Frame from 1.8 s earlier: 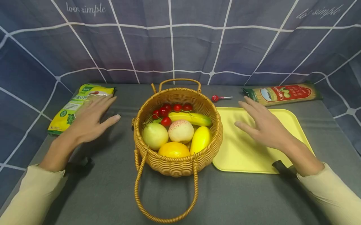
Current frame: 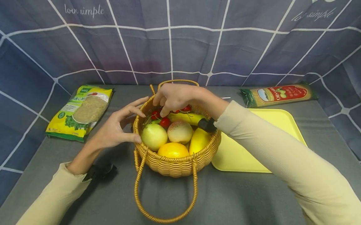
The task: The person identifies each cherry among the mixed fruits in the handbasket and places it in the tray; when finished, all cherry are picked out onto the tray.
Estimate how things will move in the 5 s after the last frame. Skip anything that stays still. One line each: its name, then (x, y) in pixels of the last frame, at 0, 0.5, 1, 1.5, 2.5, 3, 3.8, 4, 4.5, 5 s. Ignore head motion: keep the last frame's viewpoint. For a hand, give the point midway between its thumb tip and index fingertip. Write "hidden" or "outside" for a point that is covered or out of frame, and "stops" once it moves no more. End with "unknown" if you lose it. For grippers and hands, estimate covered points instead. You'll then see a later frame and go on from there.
dark red cherry: (162, 114) (161, 114) (161, 114) (166, 109) (218, 113) (254, 125) (254, 138) (254, 139) (256, 136) (256, 136)
right hand: (156, 111) (158, 115) (158, 117) (162, 113) (217, 115) (252, 126) (252, 141) (252, 140) (256, 129) (227, 108)

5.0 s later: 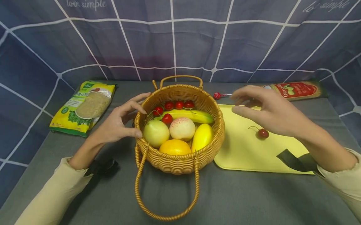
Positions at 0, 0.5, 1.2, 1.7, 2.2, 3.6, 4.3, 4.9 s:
red cherry: (168, 119) (168, 119) (168, 119) (168, 119) (166, 119) (177, 101) (239, 113) (259, 138)
right hand: (232, 105) (168, 99) (156, 110) (161, 118) (165, 122) (172, 104) (238, 115) (259, 140)

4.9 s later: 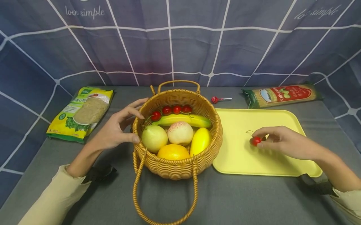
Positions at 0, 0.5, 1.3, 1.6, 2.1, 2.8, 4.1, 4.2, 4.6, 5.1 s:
red cherry: (187, 109) (187, 109) (187, 109) (187, 109) (187, 109) hidden hidden hidden (182, 115) (181, 116)
right hand: (256, 143) (254, 150) (255, 139) (241, 124) (192, 111) (175, 114) (173, 119) (173, 119) (174, 121) (178, 118)

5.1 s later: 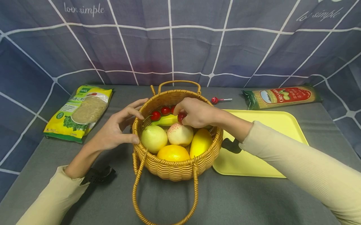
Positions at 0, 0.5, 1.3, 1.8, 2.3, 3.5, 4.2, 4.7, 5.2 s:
red cherry: (182, 117) (180, 116) (215, 111) (252, 129) (256, 142) (252, 144) stops
right hand: (178, 119) (175, 118) (210, 112) (249, 131) (254, 142) (257, 137) (250, 125) (209, 113) (178, 105)

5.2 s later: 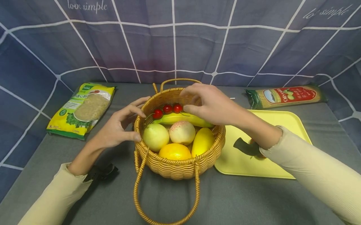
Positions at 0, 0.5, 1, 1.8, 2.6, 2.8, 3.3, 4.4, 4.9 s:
red cherry: (167, 109) (167, 109) (167, 109) (167, 109) (167, 110) (170, 112) (178, 107) (258, 125) (269, 140)
right hand: (181, 103) (170, 109) (161, 111) (156, 116) (164, 118) (168, 118) (171, 113) (257, 127) (267, 142)

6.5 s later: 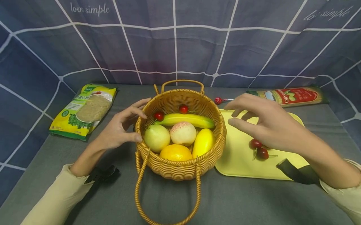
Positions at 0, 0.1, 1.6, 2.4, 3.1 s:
red cherry: (184, 109) (184, 109) hidden (176, 115) (177, 111)
right hand: (228, 117) (218, 113) (165, 115) (180, 117) (173, 116)

